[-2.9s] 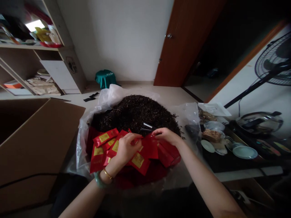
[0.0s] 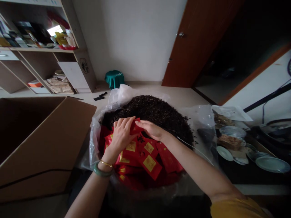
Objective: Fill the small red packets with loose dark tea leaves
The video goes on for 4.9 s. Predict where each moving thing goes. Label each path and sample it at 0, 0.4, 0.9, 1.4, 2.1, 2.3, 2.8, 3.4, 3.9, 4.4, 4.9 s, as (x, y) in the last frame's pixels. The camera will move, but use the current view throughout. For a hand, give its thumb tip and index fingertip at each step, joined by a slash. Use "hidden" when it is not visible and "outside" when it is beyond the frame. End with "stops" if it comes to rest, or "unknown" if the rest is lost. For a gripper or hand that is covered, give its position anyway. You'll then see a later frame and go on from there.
red tea packet with gold label: (135, 127) (131, 126) (127, 122) (126, 121) (128, 123) (128, 124) (129, 124) (129, 126) (129, 125) (127, 122) (128, 122)
left hand: (136, 130)/(135, 118) (131, 128)/(132, 119) (128, 124)/(127, 115) (127, 124)/(125, 116) (130, 125)/(128, 116) (130, 126)/(129, 117) (132, 126)/(130, 120) (133, 126)/(127, 114) (133, 125)/(124, 113) (130, 125)/(129, 115) (130, 126)/(128, 114)
right hand: (134, 121)/(129, 125) (132, 115)/(135, 127) (141, 112)/(139, 109) (133, 124)/(131, 116) (143, 117)/(140, 112) (140, 123)/(134, 118) (136, 121)/(131, 116) (134, 121)/(126, 113) (137, 116)/(131, 113) (143, 129)/(139, 125) (140, 118)/(139, 116)

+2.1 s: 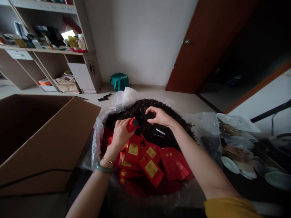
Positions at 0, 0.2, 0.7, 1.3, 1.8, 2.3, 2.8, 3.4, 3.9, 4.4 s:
red tea packet with gold label: (132, 125) (132, 127) (133, 127) (133, 129) (133, 128) (131, 125) (132, 125) (131, 125) (133, 125) (137, 121)
left hand: (133, 128)/(132, 119) (134, 129)/(133, 120) (136, 129)/(134, 122) (137, 129)/(132, 117) (136, 128)/(129, 115) (134, 128)/(133, 118) (134, 129)/(133, 117) (135, 127)/(130, 115) (139, 128)/(133, 117) (138, 124)/(133, 117)
right hand: (147, 121)/(145, 115) (144, 127)/(139, 122) (140, 124)/(136, 119) (138, 124)/(131, 116) (142, 120)/(135, 116) (146, 132)/(142, 129) (144, 122)/(143, 120) (143, 121)/(141, 118) (138, 124)/(136, 125) (142, 118)/(142, 120)

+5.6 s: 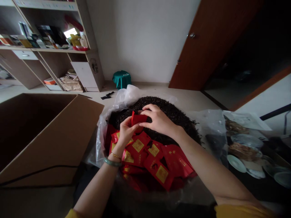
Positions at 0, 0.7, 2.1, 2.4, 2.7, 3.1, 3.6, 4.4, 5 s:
red tea packet with gold label: (139, 121) (139, 127) (143, 131) (143, 136) stops
black handheld heat sealer: hidden hidden (158, 124) (149, 126) (149, 126) (151, 125) (150, 125) (153, 126) (170, 131)
left hand: (141, 123)/(138, 118) (134, 118)/(136, 120) (148, 130)/(147, 129) (151, 133)/(149, 134) (151, 134)/(149, 134) (152, 134)/(149, 134) (152, 135)/(150, 134) (149, 130)/(147, 131) (145, 124)/(144, 130)
right hand: (138, 124)/(137, 117) (141, 120)/(140, 118) (158, 130)/(153, 121) (149, 131)/(146, 125) (150, 131)/(147, 125) (152, 130)/(149, 125) (151, 130)/(149, 125) (155, 130)/(151, 123) (150, 125)/(150, 123)

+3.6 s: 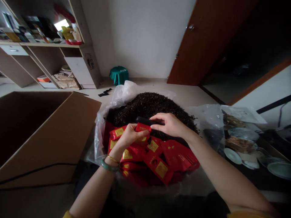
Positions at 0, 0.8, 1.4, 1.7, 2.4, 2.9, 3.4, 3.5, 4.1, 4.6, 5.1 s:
red tea packet with gold label: (142, 134) (143, 135) (143, 134) (145, 137) (151, 139) (143, 140) (139, 146) stops
red tea packet with gold label: hidden hidden hidden hidden hidden (172, 151) (171, 143) (170, 139) (152, 122) (151, 122) (153, 127)
black handheld heat sealer: (149, 122) (152, 123) (170, 127) stops
left hand: (151, 132)/(149, 131) (148, 126)/(146, 128) (143, 121)/(142, 127) (143, 121)/(142, 129) (152, 131)/(151, 130) (142, 123)/(141, 124) (142, 129)/(142, 122) (143, 127)/(142, 121) (143, 125)/(144, 124) (143, 126)/(144, 125) (141, 124)/(144, 124)
right hand: (150, 127)/(147, 122) (154, 127)/(150, 120) (149, 121)/(149, 119) (142, 124)/(147, 127) (157, 132)/(156, 132) (171, 156)/(170, 149) (174, 147)/(171, 134) (174, 141)/(170, 135) (163, 121)/(164, 110) (157, 120)/(160, 128) (149, 132)/(146, 129)

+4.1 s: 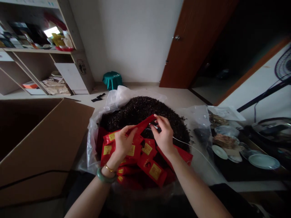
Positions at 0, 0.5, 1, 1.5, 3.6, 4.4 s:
red tea packet with gold label: (144, 125) (142, 125) (144, 130) (145, 131) (128, 125) (131, 123)
left hand: (135, 128)/(136, 127) (136, 129)/(136, 128) (133, 127)/(136, 127) (132, 128)/(133, 119) (129, 127)/(128, 119) (132, 128)/(128, 119)
right hand: (153, 123)/(154, 113) (148, 122)/(151, 130) (140, 135)/(138, 132) (145, 132)/(137, 130) (134, 134)/(130, 131) (142, 118)/(138, 116)

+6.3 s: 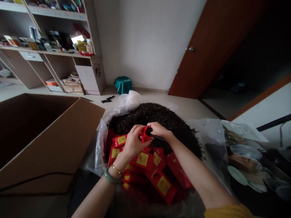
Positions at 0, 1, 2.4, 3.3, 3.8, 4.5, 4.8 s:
red tea packet with gold label: (145, 135) (154, 134) (145, 129) (151, 130) (154, 130) (147, 134) (145, 132)
left hand: (149, 138)/(146, 128) (157, 139)/(156, 127) (148, 135)/(144, 124) (152, 128)/(151, 121) (155, 140)/(151, 124) (148, 135)/(149, 128) (147, 134)/(147, 124)

